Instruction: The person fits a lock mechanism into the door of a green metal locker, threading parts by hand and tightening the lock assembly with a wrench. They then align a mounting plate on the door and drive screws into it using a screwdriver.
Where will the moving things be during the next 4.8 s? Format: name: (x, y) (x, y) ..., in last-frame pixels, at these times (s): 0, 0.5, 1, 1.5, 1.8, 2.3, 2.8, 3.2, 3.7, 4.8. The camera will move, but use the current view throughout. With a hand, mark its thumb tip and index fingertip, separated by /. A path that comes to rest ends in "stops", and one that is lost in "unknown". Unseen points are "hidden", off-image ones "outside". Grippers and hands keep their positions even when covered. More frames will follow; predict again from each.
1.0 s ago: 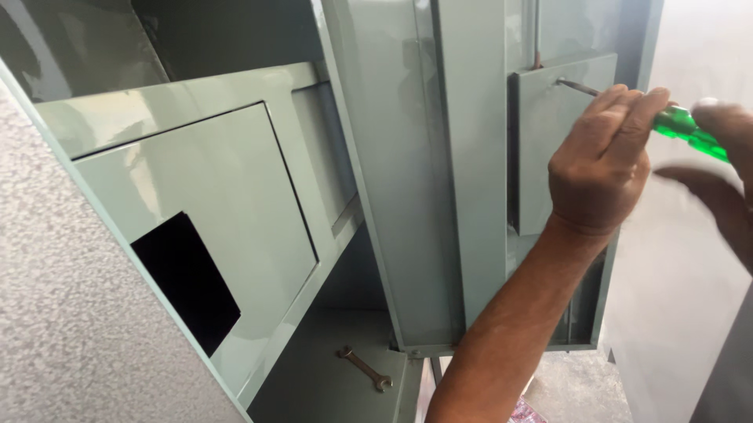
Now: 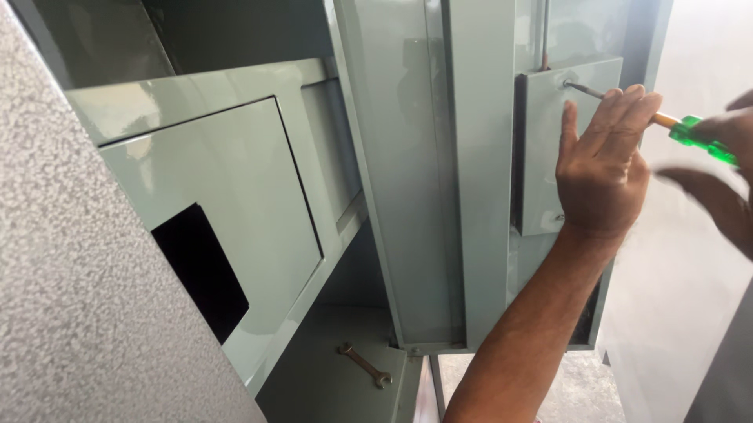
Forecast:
green-handled screwdriver with yellow shaft: (661, 120) (650, 130) (657, 122) (668, 134) (670, 135) (677, 127) (675, 122) (645, 117) (671, 102) (668, 98)
left hand: (634, 123)/(651, 98) (638, 117)/(649, 90) (634, 113)/(651, 89) (636, 123)/(658, 108) (636, 125)/(659, 108) (640, 120)/(663, 103) (642, 116)/(661, 93) (632, 110)/(642, 94) (638, 104)/(650, 84) (631, 115)/(652, 85)
right hand: (688, 160)/(703, 151) (677, 177)/(695, 160) (696, 152)/(711, 173) (714, 183)/(702, 155) (717, 184)/(708, 154) (728, 175)/(720, 146) (735, 168)/(720, 136) (684, 173)/(676, 149) (693, 116)/(703, 139) (689, 131)/(696, 109)

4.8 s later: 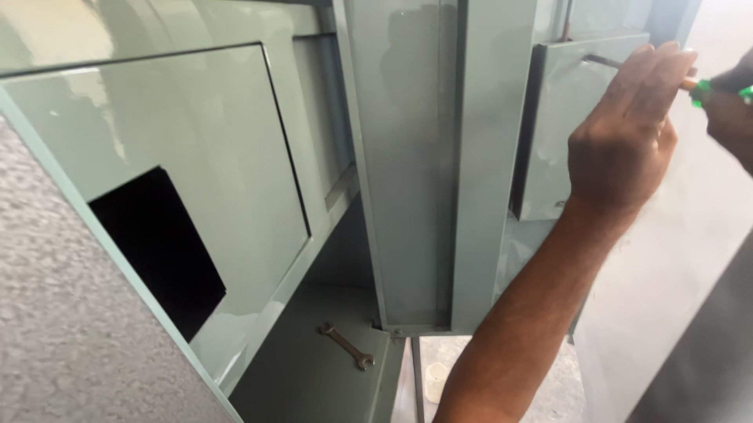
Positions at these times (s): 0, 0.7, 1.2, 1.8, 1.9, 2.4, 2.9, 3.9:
green-handled screwdriver with yellow shaft: (686, 83) (703, 97) (653, 92) (662, 100) (678, 86) (675, 88) (640, 266) (601, 279)
left hand: (648, 99)/(678, 66) (663, 102)/(700, 65) (642, 93)/(652, 70) (645, 97)/(668, 69) (642, 101)/(676, 66) (632, 111)/(644, 89) (547, 228)/(541, 216) (563, 222)/(565, 209)
right hand: (699, 121)/(710, 98) (739, 131)/(749, 104) (688, 148)/(681, 117) (680, 140)/(704, 115) (685, 121)/(718, 95) (696, 105)/(728, 113) (678, 327)/(689, 301) (617, 335)/(623, 315)

